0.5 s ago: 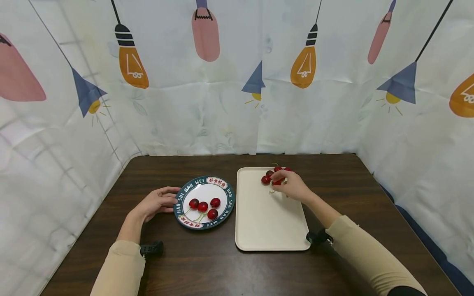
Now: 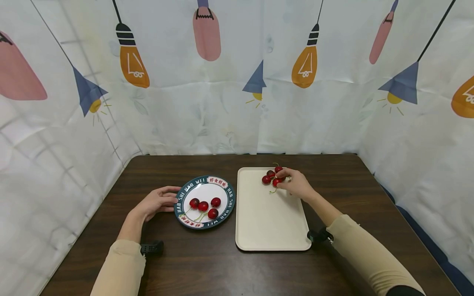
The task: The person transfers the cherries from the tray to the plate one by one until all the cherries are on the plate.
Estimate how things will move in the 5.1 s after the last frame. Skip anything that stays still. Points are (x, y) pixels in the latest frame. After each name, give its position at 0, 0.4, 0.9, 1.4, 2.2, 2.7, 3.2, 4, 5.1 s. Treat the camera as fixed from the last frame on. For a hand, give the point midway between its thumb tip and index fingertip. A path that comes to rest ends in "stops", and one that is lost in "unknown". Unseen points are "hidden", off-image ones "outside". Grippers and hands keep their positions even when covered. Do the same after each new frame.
red cherry: (276, 183) (276, 185) (275, 188) (274, 186) (260, 184) (247, 187) (236, 191) (220, 194) (220, 194)
right hand: (270, 182) (270, 185) (267, 190) (266, 188) (252, 185) (239, 188) (226, 193) (221, 195) (256, 185)

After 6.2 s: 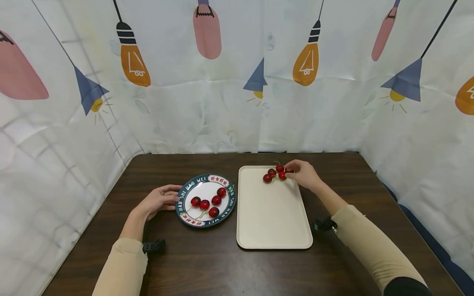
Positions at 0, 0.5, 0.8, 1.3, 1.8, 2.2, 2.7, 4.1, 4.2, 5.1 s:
red cherry: (289, 170) (288, 170) (289, 170) (289, 172) (289, 172) (290, 172) (286, 168) (252, 175) (249, 176) (225, 184)
right hand: (279, 171) (284, 167) (282, 169) (282, 173) (282, 173) (283, 172) (278, 168) (243, 177) (240, 177) (215, 186)

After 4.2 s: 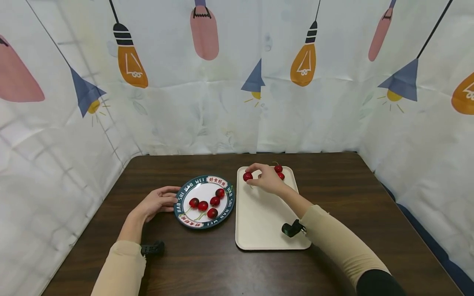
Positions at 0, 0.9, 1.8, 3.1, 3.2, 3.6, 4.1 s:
red cherry: (247, 177) (224, 185) (210, 192) (199, 196) stops
right hand: (239, 178) (214, 187) (200, 194) (231, 181) (235, 180) (249, 176) (262, 174)

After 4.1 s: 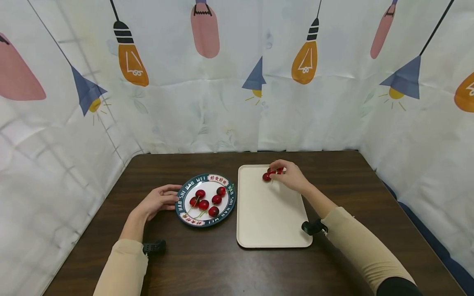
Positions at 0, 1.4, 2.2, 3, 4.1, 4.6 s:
red cherry: hidden (280, 175) (278, 176) (277, 178) (267, 174) (252, 179)
right hand: (263, 172) (273, 177) (271, 178) (271, 181) (259, 176) (243, 182)

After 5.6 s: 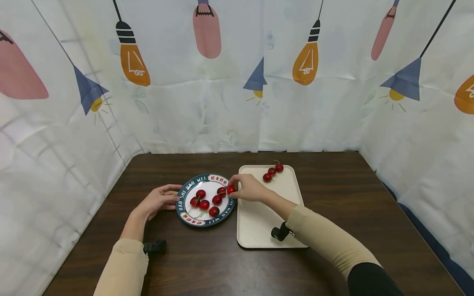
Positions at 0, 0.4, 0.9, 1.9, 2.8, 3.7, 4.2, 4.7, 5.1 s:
red cherry: (230, 190) (228, 189) (215, 189) stops
right hand: (221, 193) (218, 192) (214, 193) (241, 184) (269, 170) (271, 168) (269, 172) (269, 170) (262, 171)

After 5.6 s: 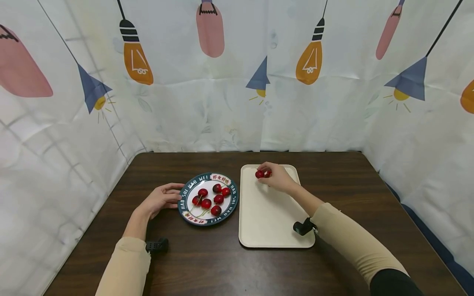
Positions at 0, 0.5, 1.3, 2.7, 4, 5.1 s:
red cherry: (259, 174) (249, 181) (235, 191) (225, 200) stops
right hand: (251, 177) (240, 185) (226, 195) (249, 184) (264, 169) (264, 175)

